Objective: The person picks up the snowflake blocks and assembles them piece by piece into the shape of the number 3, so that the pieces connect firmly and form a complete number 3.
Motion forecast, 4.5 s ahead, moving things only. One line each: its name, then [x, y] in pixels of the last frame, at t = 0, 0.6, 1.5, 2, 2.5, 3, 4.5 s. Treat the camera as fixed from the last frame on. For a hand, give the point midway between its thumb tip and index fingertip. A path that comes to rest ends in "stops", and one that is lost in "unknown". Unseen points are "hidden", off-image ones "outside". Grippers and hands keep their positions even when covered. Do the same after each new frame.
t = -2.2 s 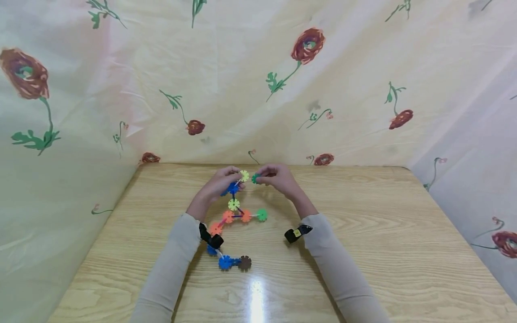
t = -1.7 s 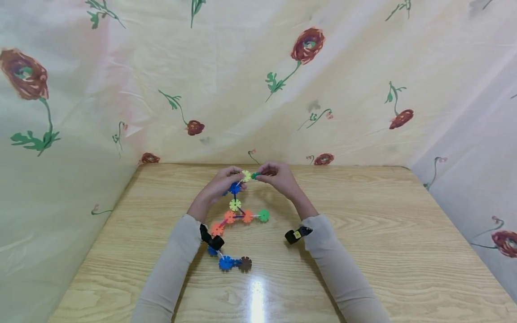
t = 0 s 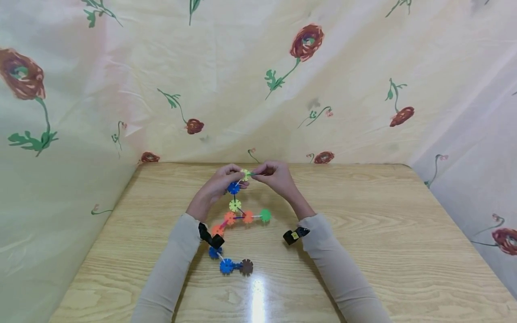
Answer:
multicolored snowflake block assembly: [238, 215] [228, 214] [220, 214] [221, 214] [227, 217] [235, 218] [240, 216]
dark green snowflake block: [252, 174] [238, 173] [227, 173] [228, 173] [238, 175] [247, 178] [252, 177]
blue snowflake block: [222, 191] [222, 191] [222, 191] [228, 193] [239, 194] [252, 191] [264, 178]
left hand: [253, 174] [238, 173] [228, 172] [230, 173] [238, 174] [248, 177] [257, 176]
right hand: [260, 175] [256, 177] [230, 191] [236, 195] [245, 195] [260, 190] [272, 178]

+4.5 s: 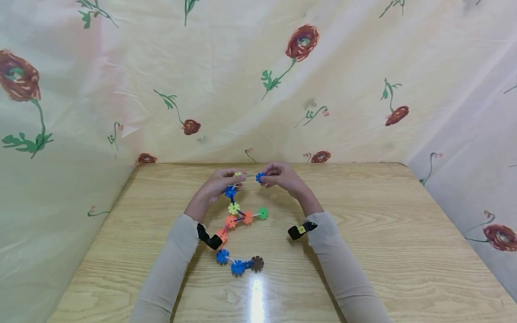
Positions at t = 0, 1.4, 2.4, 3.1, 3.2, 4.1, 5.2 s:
multicolored snowflake block assembly: [238, 216] [240, 218] [239, 217] [239, 217] [239, 217] [237, 211] [253, 195]
dark green snowflake block: [249, 177] [251, 177] [252, 176] [250, 176] [250, 176] [249, 172] [278, 166]
blue snowflake block: [261, 178] [258, 175] [259, 175] [258, 176] [257, 175] [257, 171] [285, 168]
left hand: [255, 175] [257, 177] [258, 176] [258, 176] [258, 176] [255, 172] [237, 201]
right hand: [269, 177] [265, 172] [266, 172] [266, 173] [265, 172] [264, 168] [295, 166]

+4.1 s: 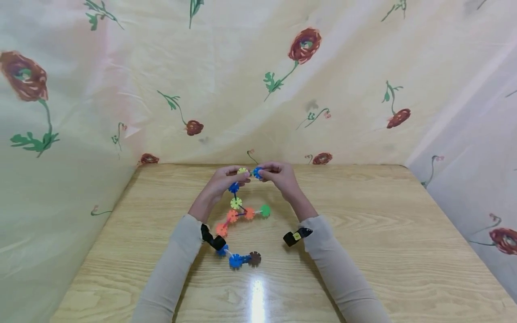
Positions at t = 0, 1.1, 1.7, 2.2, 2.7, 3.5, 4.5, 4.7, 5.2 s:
multicolored snowflake block assembly: [239, 212] [255, 196] [261, 200] [263, 200] [265, 202] [265, 202] [272, 201] [275, 202] [277, 202]
dark green snowflake block: [251, 173] [279, 168] [289, 178] [297, 194] [300, 208] [301, 210] [303, 221] [302, 227] [299, 232]
blue snowflake block: [258, 172] [287, 170] [295, 181] [301, 197] [303, 213] [304, 217] [302, 227] [299, 233] [295, 238]
left hand: [257, 173] [239, 202] [243, 201] [245, 194] [247, 192] [238, 192] [241, 193] [246, 190] [250, 186]
right hand: [266, 170] [296, 167] [305, 178] [310, 198] [312, 214] [313, 200] [315, 214] [315, 220] [314, 228]

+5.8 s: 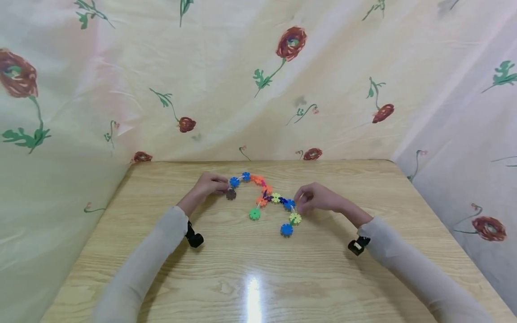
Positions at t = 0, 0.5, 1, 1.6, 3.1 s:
dark green snowflake block: [291, 224] [291, 224] [289, 225] [277, 231] [262, 231]
blue snowflake block: [287, 230] [287, 230] [285, 230] [269, 235] [254, 233]
left hand: [237, 183] [236, 189] [240, 189] [246, 184] [247, 178]
right hand: [305, 207] [298, 202] [297, 205] [295, 213] [286, 217]

